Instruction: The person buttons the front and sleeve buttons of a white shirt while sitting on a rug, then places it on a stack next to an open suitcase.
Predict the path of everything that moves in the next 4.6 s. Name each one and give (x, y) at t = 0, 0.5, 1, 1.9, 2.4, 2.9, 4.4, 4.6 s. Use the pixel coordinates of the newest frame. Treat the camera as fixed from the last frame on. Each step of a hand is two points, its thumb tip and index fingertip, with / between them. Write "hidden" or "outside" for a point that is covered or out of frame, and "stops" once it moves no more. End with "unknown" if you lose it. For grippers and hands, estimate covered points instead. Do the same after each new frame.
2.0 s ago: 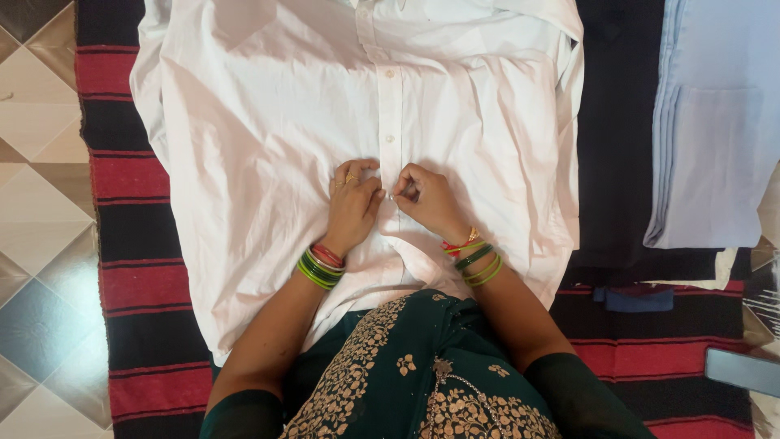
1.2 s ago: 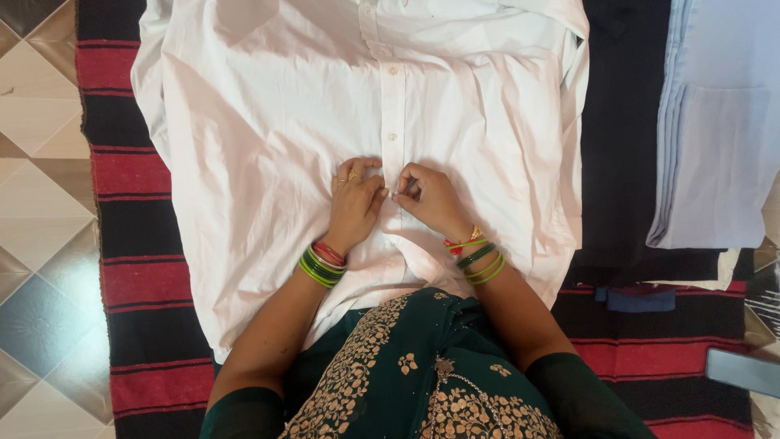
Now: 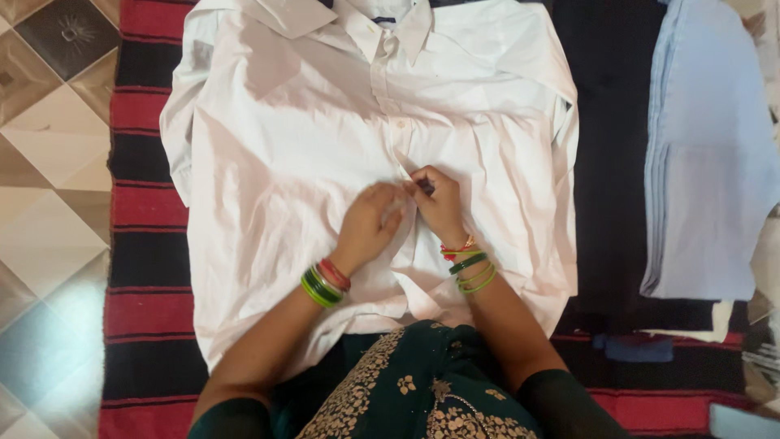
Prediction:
white button-up shirt: (392, 177) (395, 176) (395, 176) (405, 173) (397, 181) (402, 202) (397, 228) (397, 230)
left hand: (398, 214)/(402, 199) (391, 189)/(393, 177) (391, 188)/(397, 180) (363, 187)/(363, 183) (219, 201)/(205, 215) (169, 232)/(160, 245) (395, 214)/(392, 196) (398, 220)/(394, 209)
right hand: (408, 184)/(411, 183) (406, 184)/(410, 187) (410, 181)/(416, 186) (463, 181)/(461, 180) (546, 200)/(557, 190) (599, 233)/(618, 223) (418, 219)/(417, 210) (417, 216)/(416, 214)

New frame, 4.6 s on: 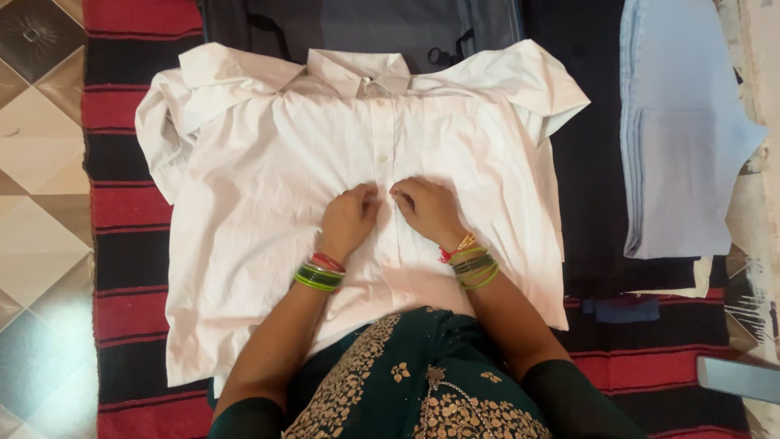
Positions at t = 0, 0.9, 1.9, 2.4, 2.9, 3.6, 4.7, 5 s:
left hand: (377, 203)/(373, 192) (381, 216)/(374, 212) stops
right hand: (396, 197)/(395, 195) (386, 216)/(393, 214) stops

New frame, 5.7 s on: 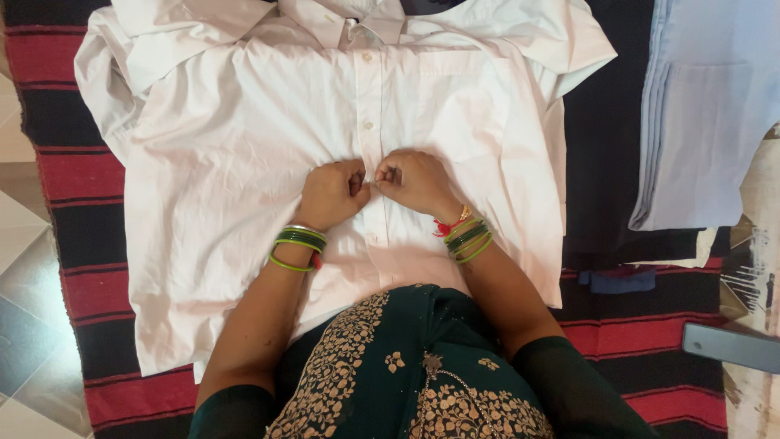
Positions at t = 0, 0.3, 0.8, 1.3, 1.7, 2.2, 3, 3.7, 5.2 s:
right hand: (380, 186)/(383, 182) (379, 186)/(383, 183) (379, 186)/(384, 184) (379, 184)/(382, 182) (378, 184)/(382, 182) (377, 186)/(383, 182) (379, 178)/(376, 164) (384, 179)/(380, 169) (377, 186)/(382, 180)

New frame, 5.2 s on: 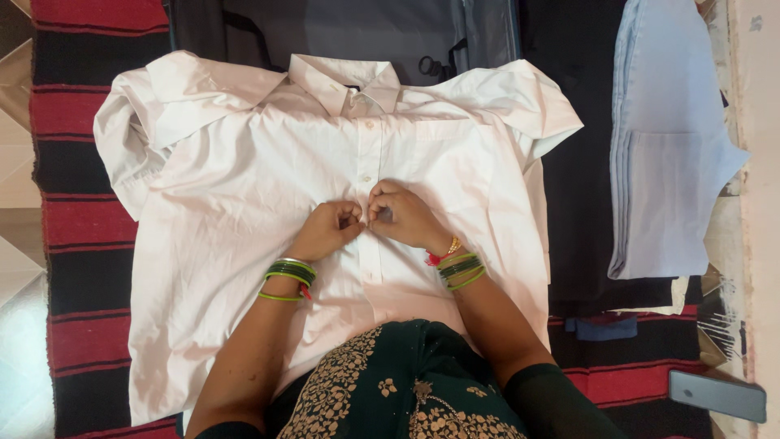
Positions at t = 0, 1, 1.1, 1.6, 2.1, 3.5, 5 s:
left hand: (363, 228)/(357, 230) (357, 227)/(357, 229) (358, 226)/(357, 227) (358, 227)/(358, 217) (371, 276)/(373, 239) (357, 200)/(353, 182) (353, 193)/(352, 185)
right hand: (372, 227)/(376, 223) (372, 233)/(374, 219) (372, 233)/(373, 219) (372, 222)/(371, 211) (385, 248)/(371, 224) (363, 187)/(364, 186) (362, 184)/(367, 182)

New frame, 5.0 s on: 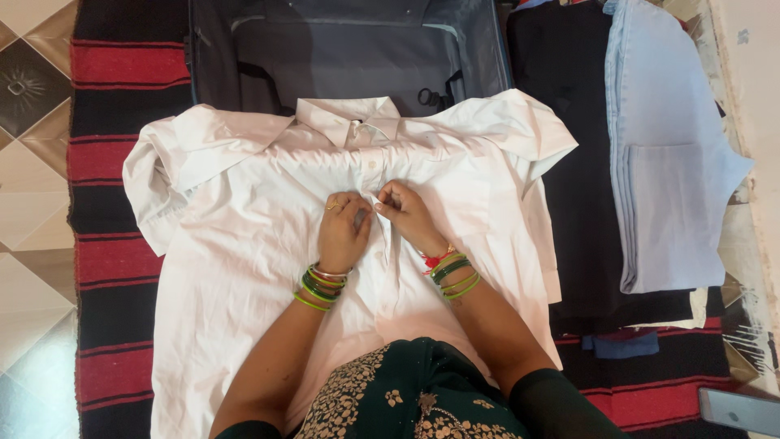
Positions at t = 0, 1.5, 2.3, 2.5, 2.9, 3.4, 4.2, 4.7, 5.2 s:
white button-up shirt: (368, 260) (371, 258) (379, 283) (380, 280) (378, 278) stops
left hand: (368, 215)/(367, 207) (212, 186)/(194, 195) (262, 207)/(244, 187) (359, 210)/(349, 183) (377, 209)/(376, 197) (377, 208)/(379, 200) (372, 207)/(369, 191) stops
right hand: (376, 206)/(381, 204) (509, 159)/(515, 162) (523, 183)/(541, 165) (438, 202)/(444, 179) (396, 211)/(392, 200) (385, 210)/(391, 207) stops

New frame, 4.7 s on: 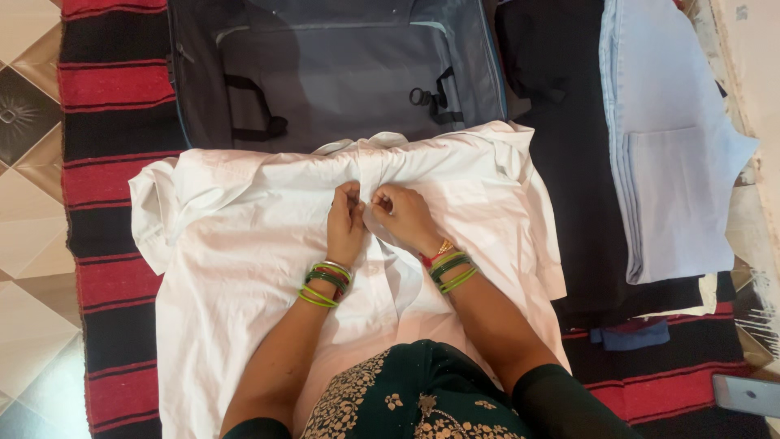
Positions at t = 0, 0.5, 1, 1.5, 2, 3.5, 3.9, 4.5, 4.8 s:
left hand: (360, 205)/(357, 187) (362, 205)/(355, 187) (355, 210)/(352, 186) (355, 210)/(351, 185) (368, 228)/(355, 193) (387, 307)/(389, 273) (381, 306)/(382, 276) (354, 210)/(357, 204) (353, 198)/(352, 194)
right hand: (373, 208)/(376, 205) (372, 204)/(375, 203) (373, 204)/(373, 200) (369, 205)/(375, 200) (374, 219)/(367, 205) (399, 276)/(395, 249) (356, 195)/(366, 171) (369, 202)/(369, 193) (365, 201)/(365, 195)

